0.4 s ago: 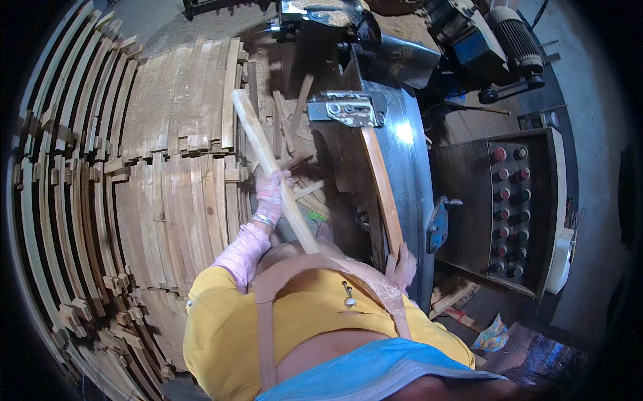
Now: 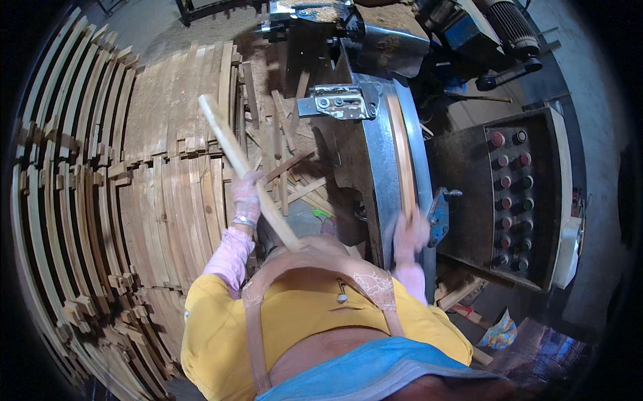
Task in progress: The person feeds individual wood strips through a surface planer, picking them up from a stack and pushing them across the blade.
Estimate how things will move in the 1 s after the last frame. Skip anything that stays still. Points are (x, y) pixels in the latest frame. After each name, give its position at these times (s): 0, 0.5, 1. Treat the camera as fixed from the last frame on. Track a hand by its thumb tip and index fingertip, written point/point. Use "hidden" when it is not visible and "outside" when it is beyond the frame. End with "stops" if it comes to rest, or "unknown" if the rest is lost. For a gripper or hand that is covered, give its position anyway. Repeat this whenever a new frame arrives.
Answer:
reddish-brown wood strip: (403, 158) (386, 91) hidden
pale wood strip: (247, 172) (345, 123) (399, 127)
left hand: (263, 174)/(263, 171) (355, 144)/(356, 140) (307, 253)/(308, 243)
right hand: (402, 216)/(414, 208) (368, 215)/(378, 196) (403, 172)/(409, 165)

